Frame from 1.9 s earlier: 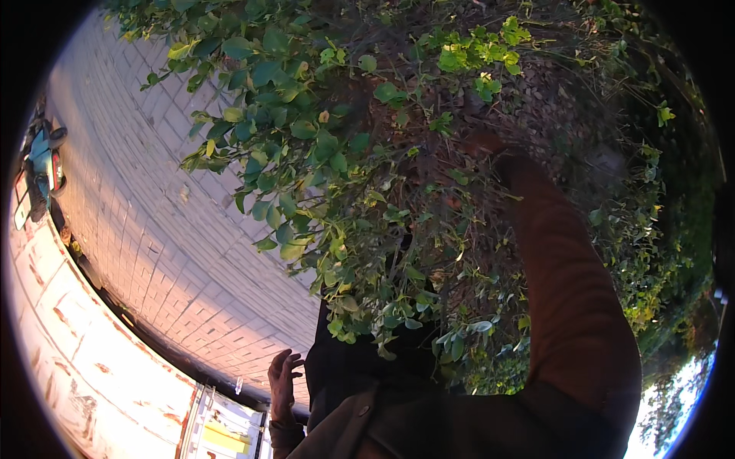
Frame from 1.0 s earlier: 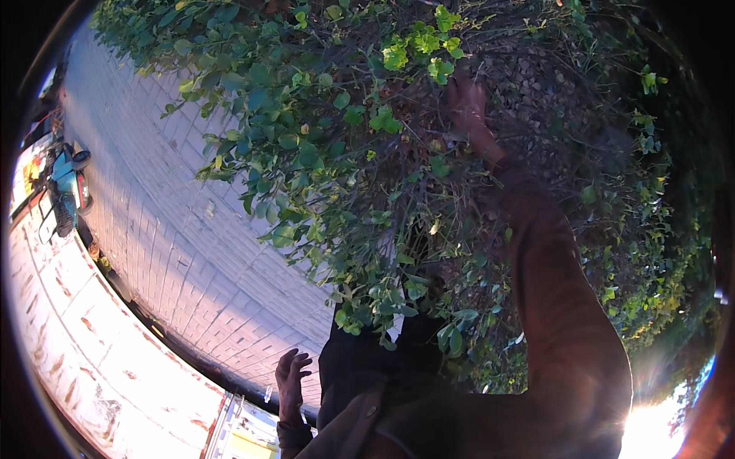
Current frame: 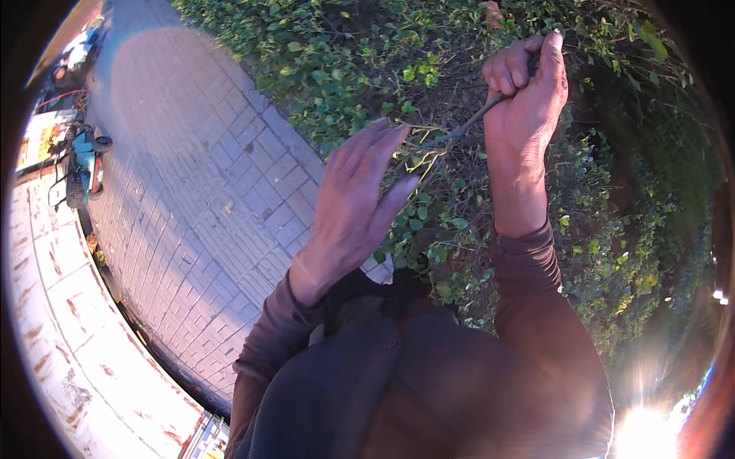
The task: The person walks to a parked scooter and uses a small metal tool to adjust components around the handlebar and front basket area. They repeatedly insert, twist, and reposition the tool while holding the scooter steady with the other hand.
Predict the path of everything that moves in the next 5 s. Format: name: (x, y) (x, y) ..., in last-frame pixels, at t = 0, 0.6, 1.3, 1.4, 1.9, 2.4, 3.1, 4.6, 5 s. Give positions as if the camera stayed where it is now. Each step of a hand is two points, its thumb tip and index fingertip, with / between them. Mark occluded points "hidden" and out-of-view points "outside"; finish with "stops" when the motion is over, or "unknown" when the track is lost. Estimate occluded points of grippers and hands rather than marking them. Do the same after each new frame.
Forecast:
thin wooden twig: (488, 107) (148, 286) (142, 275) (129, 271) (111, 287) (97, 295) (76, 309) (71, 285) (74, 285)
leafy twig tip: (425, 151) (206, 267) (147, 309) (137, 307) (127, 322) (116, 326) (89, 335) (76, 287) (76, 242)
left hand: (403, 181)/(399, 142) (160, 314)/(162, 305) (144, 281)/(143, 280) (134, 277)/(132, 278) (117, 294)/(116, 296) (99, 299)/(100, 302) (77, 313)/(78, 313) (70, 288)/(70, 288) (74, 288)/(75, 285)
right hand: (559, 40)/(529, 48) (129, 287)/(105, 276) (142, 269)/(141, 265) (129, 267)/(129, 264) (110, 288)/(112, 279) (97, 296)/(101, 289) (76, 306)/(76, 305) (75, 286)/(75, 284) (72, 237)/(73, 234)

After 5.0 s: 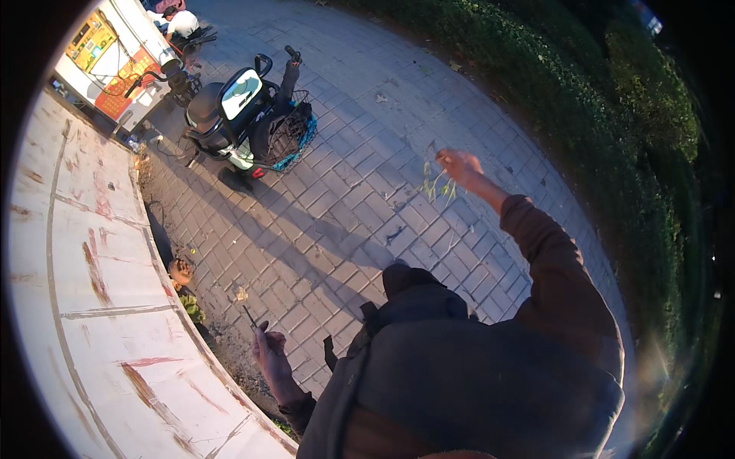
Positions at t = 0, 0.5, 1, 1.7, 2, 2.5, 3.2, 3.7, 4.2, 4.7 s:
thin wooden twig: (254, 324) (232, 294) (190, 241) (139, 198) (125, 170) (131, 141) (167, 110) (174, 105) (177, 98) (178, 94)
left hand: (257, 331)/(265, 322) (234, 299)/(238, 292) (190, 249)/(195, 248) (135, 200)/(140, 202) (116, 170)/(121, 170) (128, 135)/(133, 135) (157, 113)/(161, 112) (173, 102)/(174, 99) (174, 96)/(176, 92) (173, 95)/(175, 92)
right hand: (439, 163)/(439, 160) (465, 160)/(474, 154) (244, 221)/(246, 223) (144, 192)/(141, 190) (131, 168)/(133, 167) (131, 144)/(133, 145) (164, 116)/(165, 117) (173, 107)/(174, 108) (177, 99)/(178, 100) (178, 93)/(178, 94)

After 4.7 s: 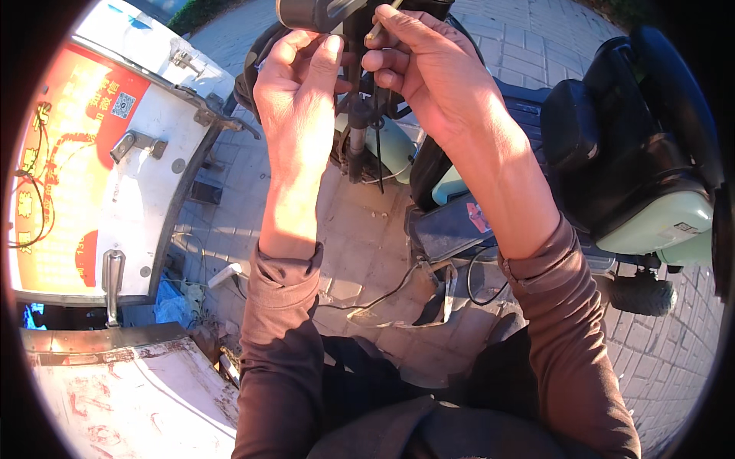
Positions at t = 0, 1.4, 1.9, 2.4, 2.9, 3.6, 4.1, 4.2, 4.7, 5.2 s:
thin wooden twig: (382, 21) (388, 9) (378, 11) (382, 9) (384, 4) (389, 1) (383, 3) (383, 4) (390, 13) (368, 23)
left hand: (334, 37)/(332, 23) (388, 20)/(377, 10) (381, 17)/(377, 21) (373, 26)/(370, 34) (372, 17)/(371, 21) (380, 11)/(369, 20) (370, 12)/(363, 13) (368, 17)/(363, 14) (382, 34)/(385, 39) (346, 66)/(345, 69)
right hand: (390, 9)/(379, 24) outside/(393, 10) (382, 0)/(372, 12) (376, 12)/(369, 29) (379, 6)/(368, 21) outside/(383, 18) (394, 8)/(387, 18) (391, 8)/(384, 21) (384, 21)/(385, 28) (347, 48)/(349, 60)

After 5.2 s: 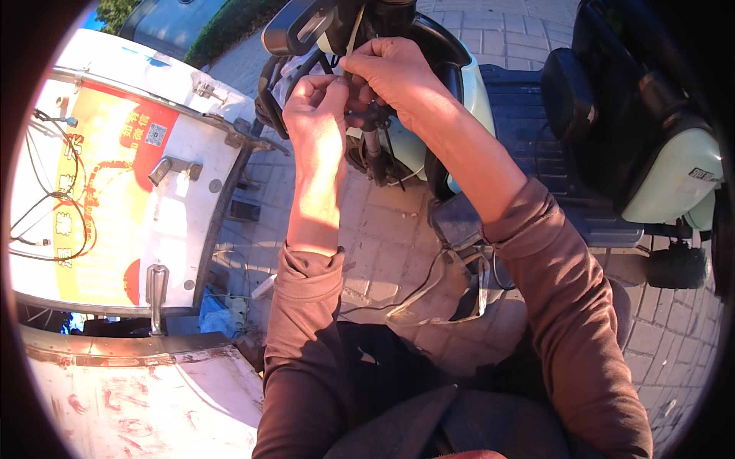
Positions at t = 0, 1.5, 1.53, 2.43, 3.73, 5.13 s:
thin wooden twig: (353, 38) (365, 40) (366, 36) (338, 83) (392, 31) (390, 8)
left hand: (342, 77)/(342, 80) (359, 61)/(357, 64) (360, 58)/(358, 60) (328, 91)/(337, 94) (397, 51)/(406, 52) (384, 30)/(396, 34)
right hand: (340, 62)/(344, 72) (372, 28)/(366, 45) (373, 25)/(367, 42) (350, 83)/(341, 73) (418, 53)/(412, 75) outside/(392, 6)

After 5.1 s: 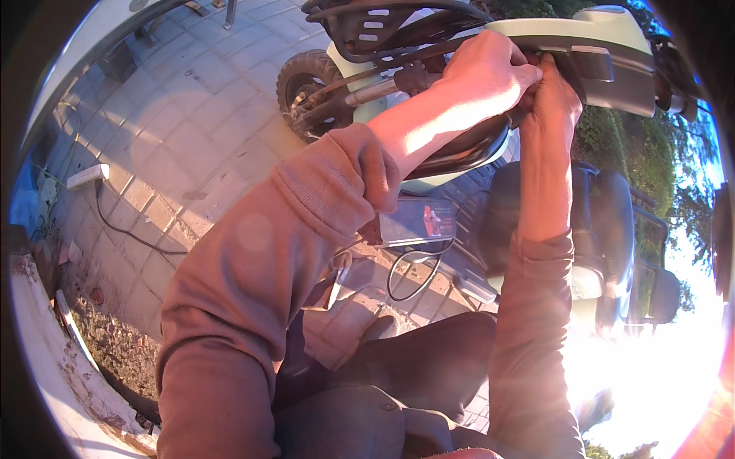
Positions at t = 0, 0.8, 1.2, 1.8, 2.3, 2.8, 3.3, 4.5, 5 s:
thin wooden twig: (537, 64) (528, 56) (512, 49) (511, 54) (505, 42) (502, 37) (508, 37) (525, 44) (520, 50)
left hand: (533, 75)/(520, 77) (516, 63)/(508, 63) (501, 53)/(488, 47) (499, 59)/(490, 55) (484, 47)/(489, 43) (477, 38)/(477, 31) (490, 38)/(486, 26) (516, 46)/(505, 40) (506, 53)/(492, 46)
right hand: (545, 53)/(525, 54) (526, 62)/(515, 58) (509, 56)/(499, 54) (502, 54)/(496, 52) (499, 50)/(491, 42) (511, 59)/(497, 42) (520, 58)/(511, 38) (521, 48)/(520, 48) (521, 53)/(516, 51)

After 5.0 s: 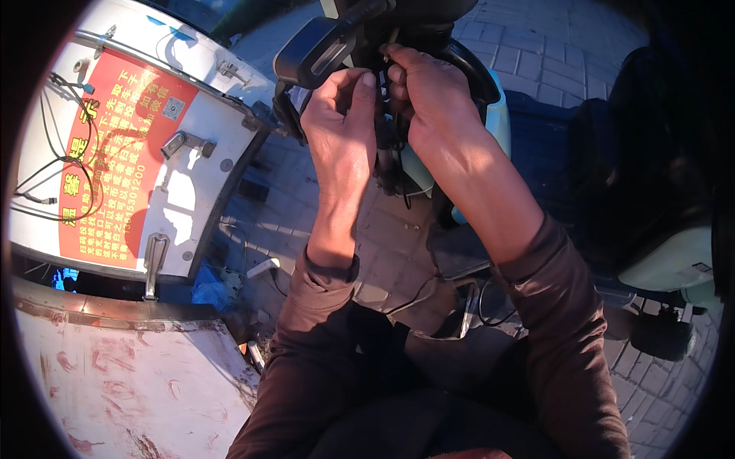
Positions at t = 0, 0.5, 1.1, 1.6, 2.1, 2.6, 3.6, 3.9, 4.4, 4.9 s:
thin wooden twig: (389, 46) (392, 59) (380, 181) (370, 169) (367, 171) (367, 167) (354, 185) (339, 179) (347, 167) (345, 177)
left hand: (369, 76)/(369, 75) (345, 104)/(346, 101) (364, 198)/(368, 176) (365, 181)/(361, 171) (363, 189)/(363, 168) (364, 190)/(368, 178) (344, 196)/(341, 197) (343, 188)/(334, 185) (346, 178)/(339, 181) (335, 189)/(344, 196)
right hand: (394, 45)/(387, 52) (389, 80)/(383, 91) (395, 186)/(399, 176) (385, 175)/(390, 165) (374, 169)/(380, 162) (373, 159)/(383, 153) (358, 185)/(366, 179) (357, 170)/(363, 167) (353, 161)/(361, 158) (350, 169)/(358, 178)

